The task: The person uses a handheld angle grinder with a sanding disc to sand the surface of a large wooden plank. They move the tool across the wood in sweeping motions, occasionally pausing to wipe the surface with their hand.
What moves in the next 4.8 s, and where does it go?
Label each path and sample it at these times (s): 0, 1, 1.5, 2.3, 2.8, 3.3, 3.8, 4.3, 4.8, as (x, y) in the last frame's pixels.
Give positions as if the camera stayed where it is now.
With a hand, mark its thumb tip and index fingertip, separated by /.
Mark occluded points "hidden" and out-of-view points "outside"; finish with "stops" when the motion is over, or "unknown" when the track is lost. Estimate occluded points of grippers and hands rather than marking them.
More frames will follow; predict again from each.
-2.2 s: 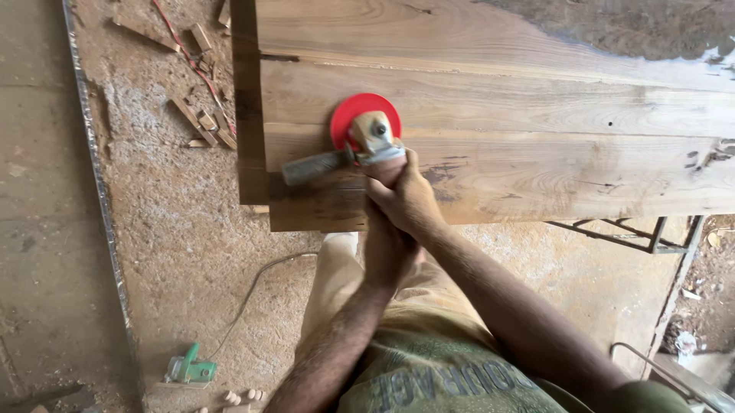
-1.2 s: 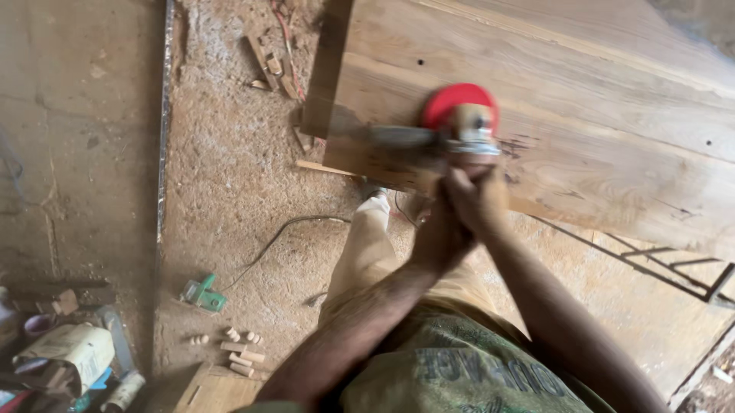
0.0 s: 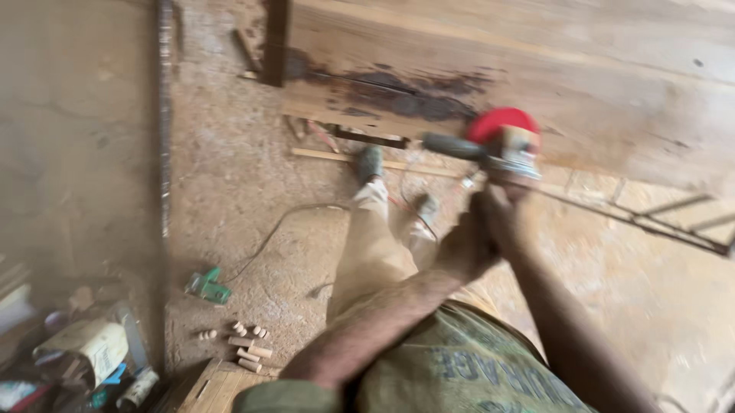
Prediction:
angle grinder with red sanding disc: (509, 166) (349, 123) (554, 93) (341, 80) (521, 86) (618, 108) (388, 71) (415, 64) (526, 87)
left hand: (506, 238)/(479, 202) (399, 178)/(362, 146) (548, 172)/(519, 138) (413, 134)/(385, 107) (538, 155)/(512, 124) (590, 187)/(566, 144) (427, 136)/(406, 108) (457, 130)/(418, 98) (562, 161)/(517, 113)
right hand: (492, 188)/(497, 180) (344, 155)/(375, 124) (536, 115)/(534, 104) (339, 117)/(376, 80) (505, 111)/(531, 100) (594, 119)/(589, 116) (378, 103)/(402, 89) (402, 98)/(438, 72) (509, 111)/(541, 92)

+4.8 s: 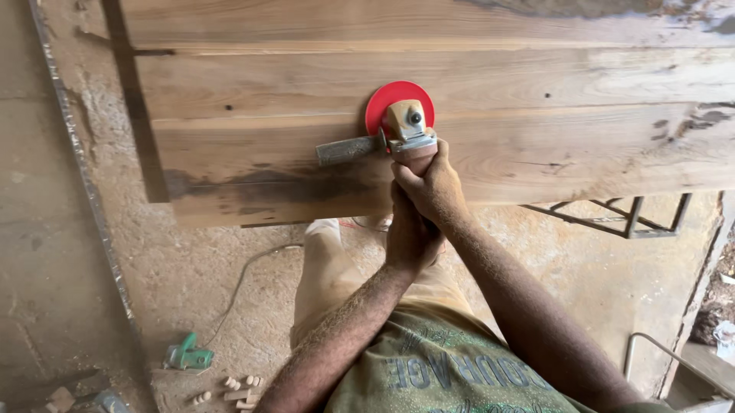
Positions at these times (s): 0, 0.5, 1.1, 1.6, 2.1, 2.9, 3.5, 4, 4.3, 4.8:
angle grinder with red sanding disc: (410, 141) (519, 140) (411, 139) (204, 154) (347, 155) (256, 152) (346, 130) (466, 152) (298, 194) (417, 188)
left hand: (454, 211)/(404, 170) (532, 211)/(500, 171) (425, 211)/(404, 182) (271, 206)/(225, 187) (385, 223)/(341, 184) (305, 213)/(268, 178) (383, 204)/(348, 168) (465, 228)/(444, 196) (355, 246)/(325, 217) (451, 258)/(424, 225)
right hand: (398, 167)/(432, 139) (502, 159)/(521, 143) (395, 156)/(420, 142) (207, 188)/(241, 150) (340, 181)/(376, 152) (257, 177)/(290, 143) (339, 155)/(366, 129) (448, 172)/(444, 158) (303, 226)/(320, 203) (405, 209)/(430, 185)

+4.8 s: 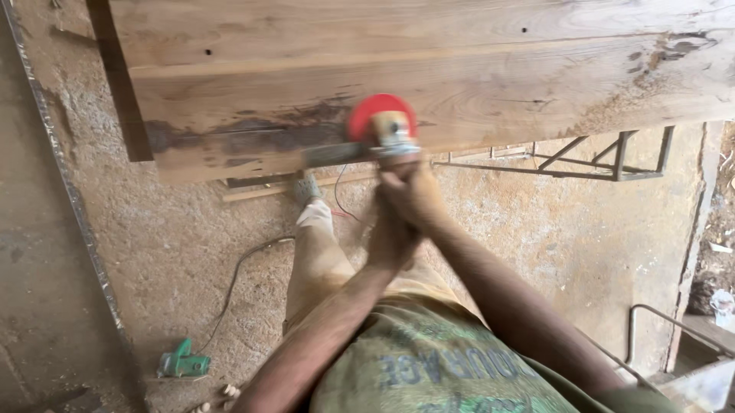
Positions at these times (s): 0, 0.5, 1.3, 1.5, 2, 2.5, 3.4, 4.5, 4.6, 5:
angle grinder with red sanding disc: (393, 148) (508, 155) (517, 232) (512, 240) (491, 221) (496, 204) (482, 184) (592, 262) (598, 268) (619, 313)
left hand: (429, 212)/(401, 182) (504, 226)/(478, 195) (394, 203)/(376, 175) (296, 118)/(255, 74) (270, 57)/(223, 14) (311, 69)/(273, 25) (299, 107)/(270, 69) (345, 126)/(305, 82) (374, 123)/(338, 77) (526, 110)/(513, 61)
right hand: (383, 171)/(408, 149) (488, 174)/(493, 160) (522, 225)/(522, 208) (513, 235)/(506, 225) (486, 218)/(486, 211) (489, 202)/(483, 202) (471, 191)/(471, 192) (592, 254)/(588, 261) (600, 264)/(595, 268) (622, 304)/(613, 302)

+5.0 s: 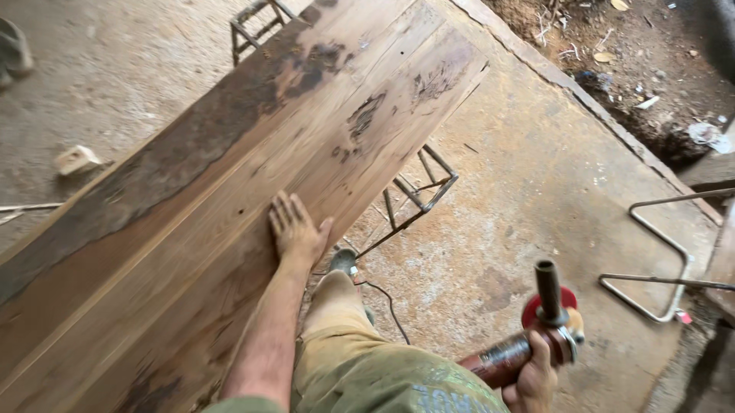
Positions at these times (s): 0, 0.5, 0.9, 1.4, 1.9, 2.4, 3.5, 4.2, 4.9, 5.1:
angle grinder with red sanding disc: (542, 343) (603, 341) (608, 332) (602, 327) (598, 321) (553, 303) (484, 253) (386, 177) (331, 135) (333, 143)
left hand: (331, 218)/(290, 193) (466, 136)/(442, 101) (478, 116)/(455, 80) (458, 112)/(435, 81) (404, 150)/(376, 124) (314, 238)/(281, 218) (282, 256)/(243, 238) (237, 220)/(193, 235) unknown
right hand: (536, 335)/(536, 330) (610, 313)/(610, 311) (607, 298)/(607, 298) (602, 297)/(603, 295) (595, 294)/(598, 289) (542, 292)/(548, 281) (478, 247)/(480, 243) (373, 194)/(390, 178) (329, 155)/(347, 127) (330, 163)/(347, 135)

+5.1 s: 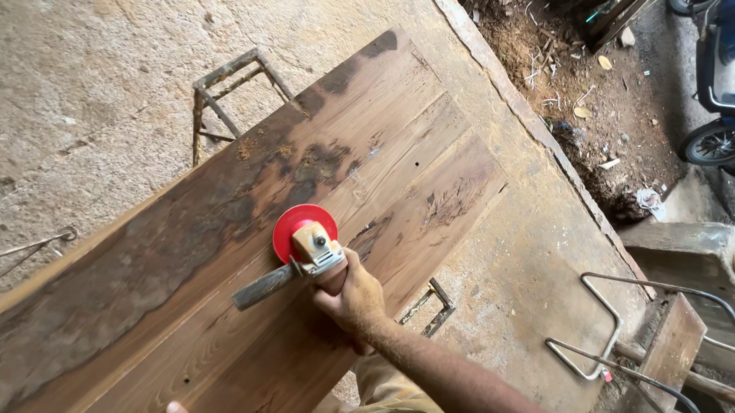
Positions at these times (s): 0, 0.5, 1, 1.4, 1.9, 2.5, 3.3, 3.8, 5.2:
angle grinder with red sanding disc: (320, 259) (309, 277) (354, 231) (376, 253) (377, 256) (365, 248) (357, 237) (352, 229) (375, 294)
right hand: (317, 291)/(339, 246) (308, 308)/(329, 263) (344, 258)/(371, 230) (366, 278)/(391, 255) (367, 281)/(396, 255) (354, 272)/(384, 249) (343, 259)/(374, 235) (338, 251)/(366, 228) (401, 280)/(365, 311)

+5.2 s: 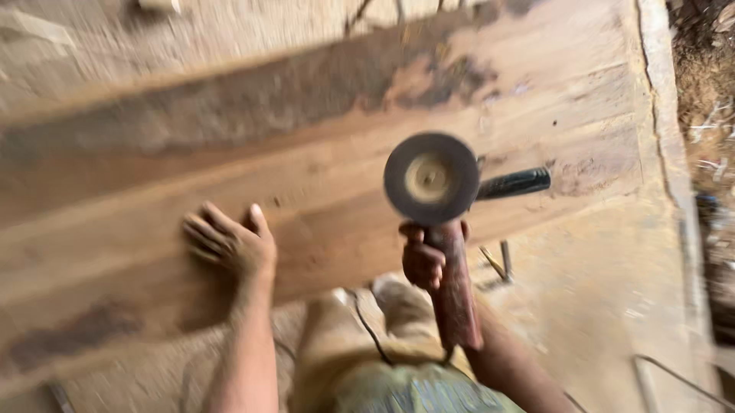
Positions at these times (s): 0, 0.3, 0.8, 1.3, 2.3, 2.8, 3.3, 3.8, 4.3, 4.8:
angle grinder with red sanding disc: (442, 224) (407, 233) (344, 260) (315, 274) (170, 277) (215, 238) (144, 278) (93, 313) (61, 306) (67, 313)
left hand: (261, 206)/(216, 198) (332, 194)/(352, 201) (271, 254)/(279, 246) (246, 292)/(252, 271) outside/(266, 383) (249, 339)/(247, 325) (206, 364)/(193, 342) (134, 371)/(116, 349) (92, 352)/(77, 336) (94, 358)/(78, 341)
right hand: (473, 220)/(427, 234) (433, 214)/(381, 240) (354, 250)/(332, 268) (331, 270)/(309, 286) (203, 316)/(189, 276) (205, 263)/(210, 247) (141, 315)/(146, 282) (113, 334)/(132, 293) (85, 320)/(103, 278) (86, 331)/(103, 289)

